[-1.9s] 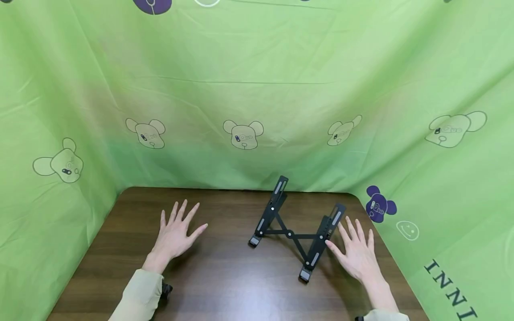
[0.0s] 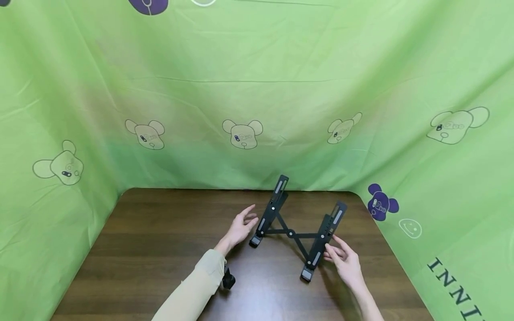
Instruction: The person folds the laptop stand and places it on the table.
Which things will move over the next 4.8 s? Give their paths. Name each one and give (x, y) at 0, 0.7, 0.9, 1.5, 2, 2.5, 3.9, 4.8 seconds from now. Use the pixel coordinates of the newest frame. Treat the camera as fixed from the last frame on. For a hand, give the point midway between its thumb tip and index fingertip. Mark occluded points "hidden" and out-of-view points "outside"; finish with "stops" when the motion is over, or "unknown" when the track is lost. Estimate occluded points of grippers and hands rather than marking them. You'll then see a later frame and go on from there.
black folding laptop stand: (291, 234) (291, 233) (290, 234) (284, 237) (281, 240) (276, 243) (269, 240) (263, 239)
left hand: (269, 212) (277, 216) (277, 216) (271, 215) (268, 217) (262, 221) (254, 218) (246, 218)
right hand: (344, 242) (343, 241) (342, 241) (335, 238) (331, 237) (327, 235) (318, 228) (309, 225)

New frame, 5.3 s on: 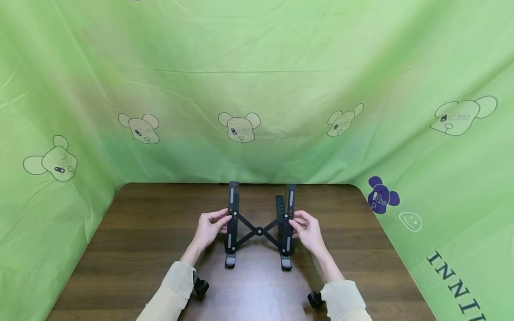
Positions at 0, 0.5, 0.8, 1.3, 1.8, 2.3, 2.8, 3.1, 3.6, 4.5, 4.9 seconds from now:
black folding laptop stand: (259, 231) (259, 230) (258, 228) (257, 228) (255, 227) (254, 225) (252, 223) (249, 221) (247, 220) stops
right hand: (304, 220) (302, 219) (301, 219) (298, 219) (295, 218) (292, 218) (287, 218) (282, 218) (278, 218) (272, 219) (270, 219)

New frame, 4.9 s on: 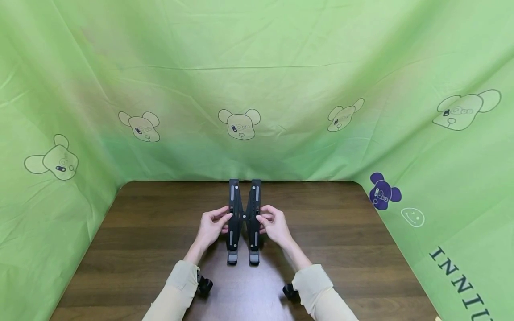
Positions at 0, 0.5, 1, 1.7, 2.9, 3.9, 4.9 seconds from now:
left hand: (243, 211) (244, 211) (244, 211) (244, 211) (244, 210) (240, 213) (243, 235)
right hand: (271, 216) (268, 216) (267, 216) (265, 215) (261, 215) (263, 209) (261, 179)

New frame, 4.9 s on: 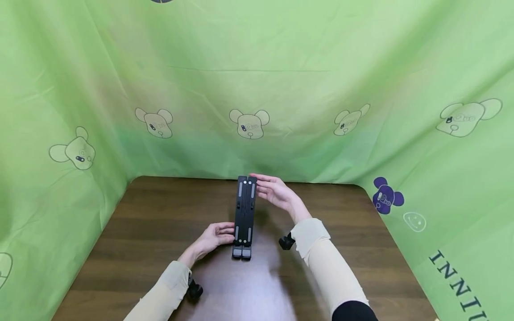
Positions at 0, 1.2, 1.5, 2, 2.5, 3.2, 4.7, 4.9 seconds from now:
left hand: (248, 231) (249, 233) (248, 232) (247, 230) (246, 228) (244, 225) (241, 219) (241, 219)
right hand: (268, 178) (265, 184) (266, 184) (270, 185) (271, 185) (273, 186) (273, 190) (272, 190)

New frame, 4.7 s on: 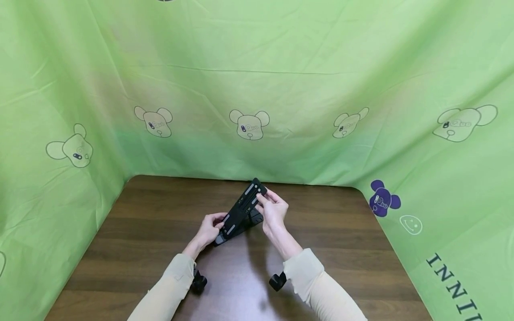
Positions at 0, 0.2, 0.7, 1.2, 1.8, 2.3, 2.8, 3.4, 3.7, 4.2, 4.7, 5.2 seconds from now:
left hand: (239, 220) (240, 219) (233, 220) (230, 229) (226, 228) (223, 223) (223, 219) (223, 213) (224, 212) (226, 212) (235, 229) (236, 229)
right hand: (272, 191) (271, 191) (273, 188) (275, 182) (276, 187) (277, 192) (277, 195) (272, 204) (272, 205) (283, 200) (280, 223) (279, 233)

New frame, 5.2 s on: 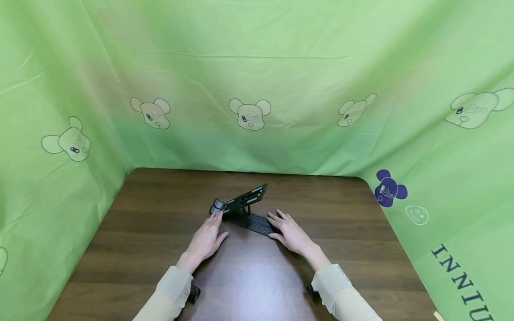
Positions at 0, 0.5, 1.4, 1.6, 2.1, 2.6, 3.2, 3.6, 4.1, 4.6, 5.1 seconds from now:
left hand: (238, 222) (239, 217) (241, 212) (241, 211) (244, 212) (244, 217) (251, 225) (252, 224) (254, 225) stops
right hand: (282, 226) (281, 228) (278, 234) (276, 235) (273, 237) (274, 235) (277, 238) (275, 239) (270, 245) (269, 247) (267, 249)

